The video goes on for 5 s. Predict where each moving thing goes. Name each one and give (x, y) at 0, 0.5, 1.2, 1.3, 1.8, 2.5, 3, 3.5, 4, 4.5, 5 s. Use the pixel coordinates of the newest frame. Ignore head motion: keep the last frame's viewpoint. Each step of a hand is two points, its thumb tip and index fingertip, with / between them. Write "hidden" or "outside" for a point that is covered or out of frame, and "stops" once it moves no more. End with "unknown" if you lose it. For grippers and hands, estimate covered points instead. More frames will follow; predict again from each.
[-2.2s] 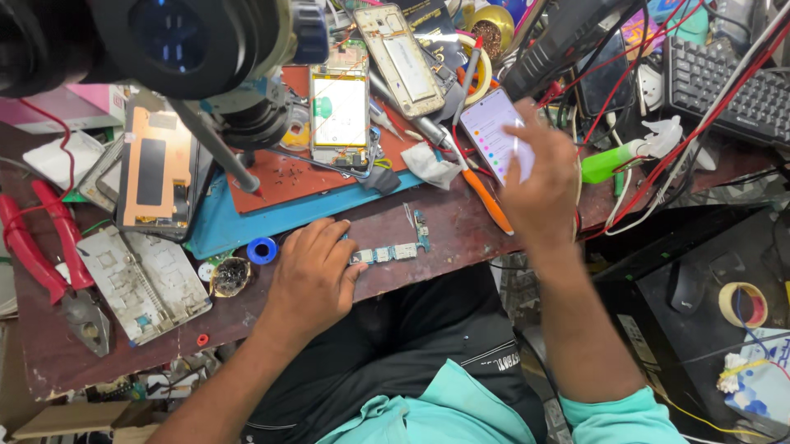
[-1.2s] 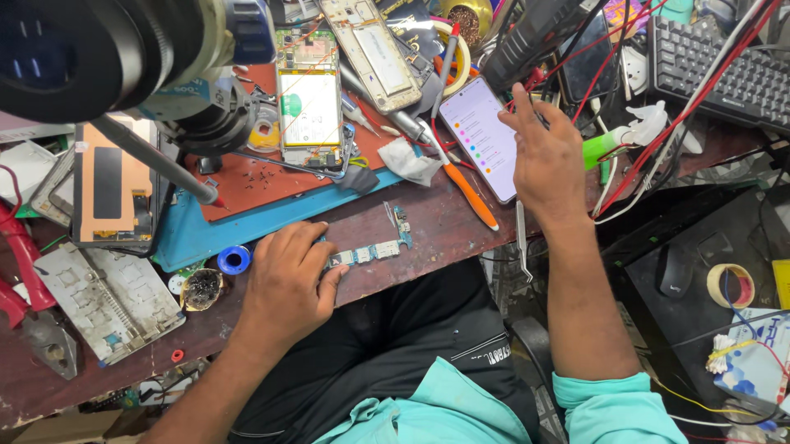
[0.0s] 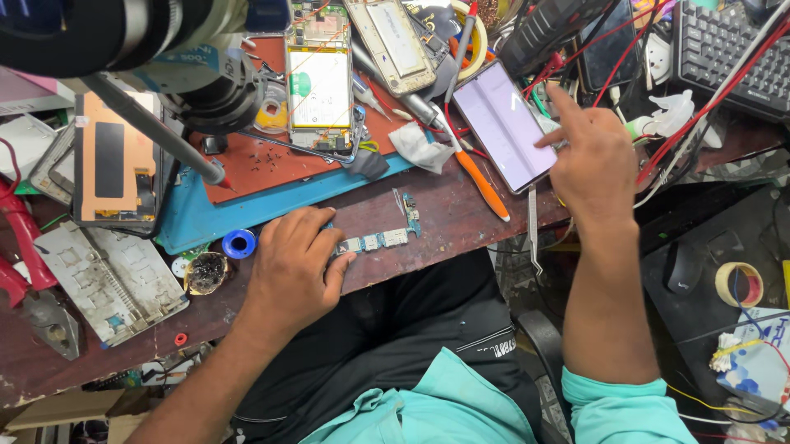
long blue phone circuit board: (363, 243) (363, 242) (353, 244) (351, 246) (357, 246) (358, 290) (383, 358) outside outside outside outside
left hand: (350, 259)/(339, 237) (350, 259)/(339, 237) (351, 256)/(340, 233) (352, 257)/(340, 235) (349, 258)/(344, 237) (368, 290)/(365, 260) (356, 352)/(340, 309) outside outside outside outside
right hand: (570, 138)/(548, 88) (567, 146)/(541, 107) (361, 246)/(359, 232) (361, 248)/(356, 234) (376, 252)/(358, 235) (370, 293)/(362, 281) (392, 376)/(401, 351) outside outside outside outside

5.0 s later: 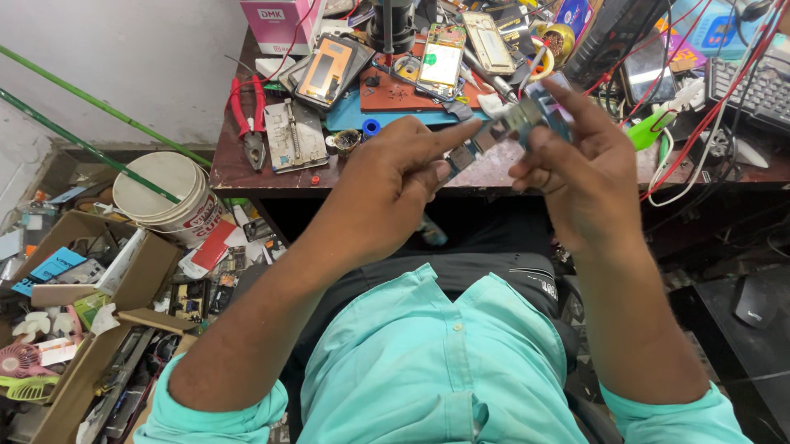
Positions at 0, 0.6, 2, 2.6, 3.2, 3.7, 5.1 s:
long blue phone circuit board: (489, 136) (527, 194) (547, 170) (563, 178) (556, 160) (547, 161) (500, 204)
left hand: (439, 172)/(474, 126) (425, 203)/(434, 147) (458, 306)/(460, 109) (468, 331)/(476, 134) (470, 302)/(469, 123) (423, 191)/(443, 124) (449, 229)/(431, 182)
right hand: (541, 136)/(536, 111) (565, 208)/(586, 173) (589, 185)/(591, 158) (617, 194)/(640, 134) (599, 175)/(614, 127) (590, 182)/(620, 162) (564, 220)/(676, 121)

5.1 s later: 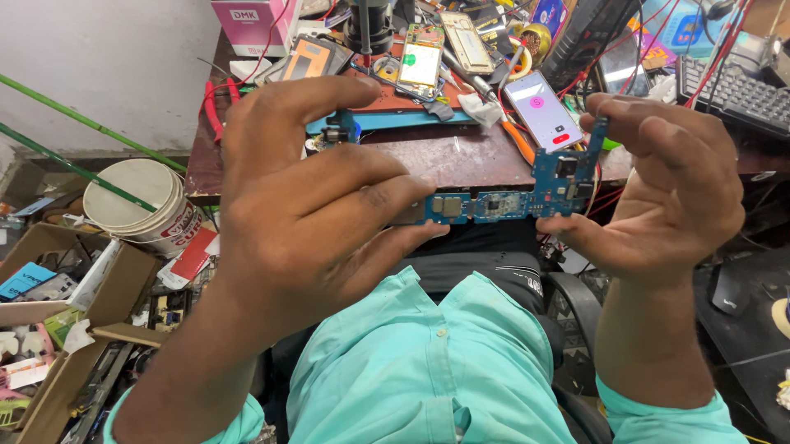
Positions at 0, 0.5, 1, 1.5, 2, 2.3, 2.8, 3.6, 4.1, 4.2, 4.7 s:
long blue phone circuit board: (484, 207) (472, 204) (474, 195) (486, 168) (478, 187) (465, 190) (452, 177) (455, 186) (456, 183) (458, 184) (464, 191)
left hand: (433, 235)/(413, 187) (435, 237)/(417, 199) (431, 233)/(418, 185) (474, 227)/(451, 176) (460, 201)/(459, 173) (451, 201)/(457, 157) (441, 186)/(445, 140) (445, 193)/(448, 142) (444, 193)/(448, 142) (444, 195)/(450, 146) (449, 202)/(455, 153)
right hand: (548, 221)/(655, 120) (519, 206)/(601, 107) (551, 197)/(659, 104) (526, 153)/(509, 143) (491, 173)/(483, 151) (481, 197)/(486, 126) (453, 242)/(477, 111) (458, 243)/(474, 111) (457, 246)/(479, 111) (458, 251)/(481, 113) (468, 261)/(480, 116)

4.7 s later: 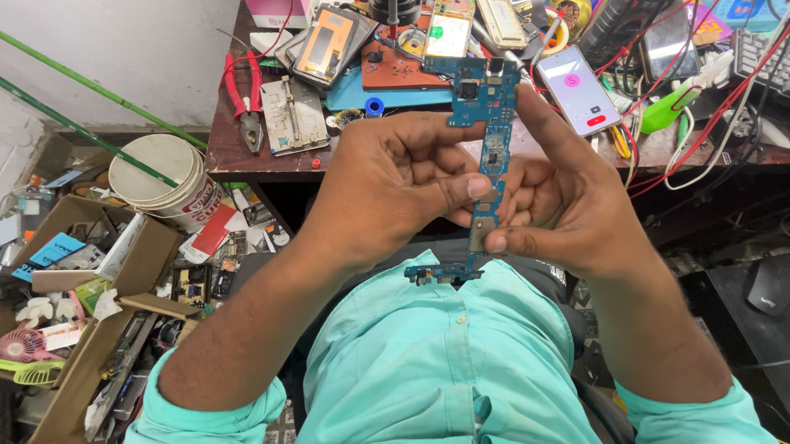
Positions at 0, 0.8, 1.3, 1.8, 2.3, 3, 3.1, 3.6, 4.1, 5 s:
long blue phone circuit board: (492, 170) (488, 169) (489, 172) (497, 173) (501, 173) (500, 176) (501, 175) (495, 174) (464, 131) (468, 130)
left hand: (477, 182)/(485, 129) (473, 179)/(482, 127) (474, 179)/(485, 127) (487, 188)/(493, 129) (487, 195)/(496, 150) (489, 198)/(489, 164) (489, 198)/(489, 163) (482, 196)/(490, 144) (450, 137)/(449, 92) (457, 136)/(457, 95)
right hand: (493, 245)/(515, 89) (493, 243)/(510, 88) (503, 232)/(514, 93) (514, 184)/(525, 95) (510, 184)/(526, 107) (510, 188)/(490, 179) (509, 187)/(490, 182) (505, 186)/(488, 180) (482, 201)/(472, 200) (479, 195)/(472, 198)

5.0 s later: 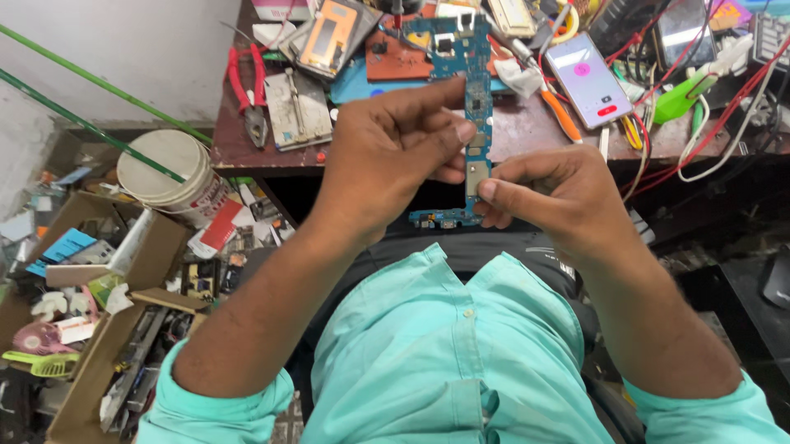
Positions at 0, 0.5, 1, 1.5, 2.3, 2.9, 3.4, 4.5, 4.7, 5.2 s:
long blue phone circuit board: (478, 121) (466, 89) (464, 97) (459, 96) (462, 100) (465, 104) (463, 105) (450, 148) (445, 147) (436, 138)
left hand: (466, 128)/(466, 85) (478, 143)/(485, 108) (464, 127)/(478, 97) (447, 101)/(471, 111) (453, 105)/(476, 105) (456, 106)/(476, 117) (454, 108)/(474, 119) (471, 120)/(472, 123) (470, 127)/(469, 126) (464, 134)/(458, 126)
right hand: (489, 188)/(481, 191) (476, 165)/(491, 152) (483, 166)/(483, 165) (481, 165)/(479, 163) (468, 169)/(470, 166) (470, 183)/(470, 175) (469, 181)/(472, 180) (461, 196)/(491, 167) (452, 201)/(484, 171) (461, 188)/(484, 173)

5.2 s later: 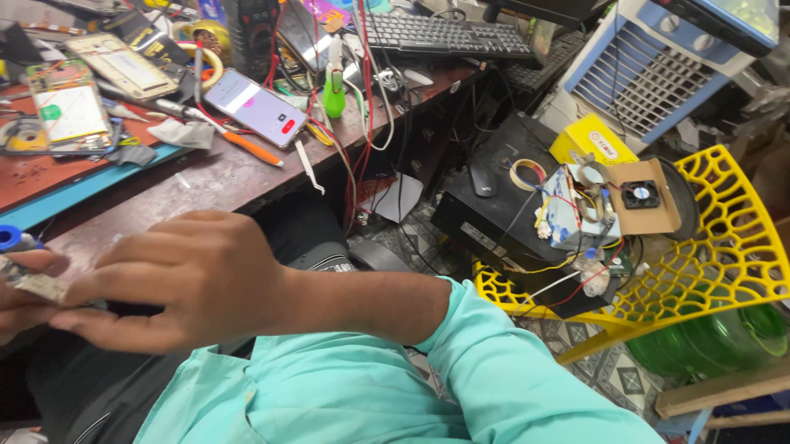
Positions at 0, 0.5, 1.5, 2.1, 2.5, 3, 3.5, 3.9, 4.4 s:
long blue phone circuit board: (17, 276) (52, 225) (43, 231) (54, 245) (40, 256) (34, 257) (42, 249) (45, 245) (5, 259)
left hand: (92, 238)/(86, 230) (72, 273)/(34, 244) (37, 264)/(34, 250) (53, 272)/(40, 252) (50, 272)/(46, 273) (44, 276)/(46, 274) (45, 270)/(51, 255) (45, 269)/(55, 255) (30, 285)/(34, 276)
right hand: (63, 322)/(81, 291) (121, 274)/(122, 260) (120, 274)/(126, 261) (122, 280)/(119, 267) (111, 288)/(110, 273) (103, 292)/(104, 277) (110, 283)/(113, 271) (114, 281)/(116, 269) (96, 300)/(96, 280)

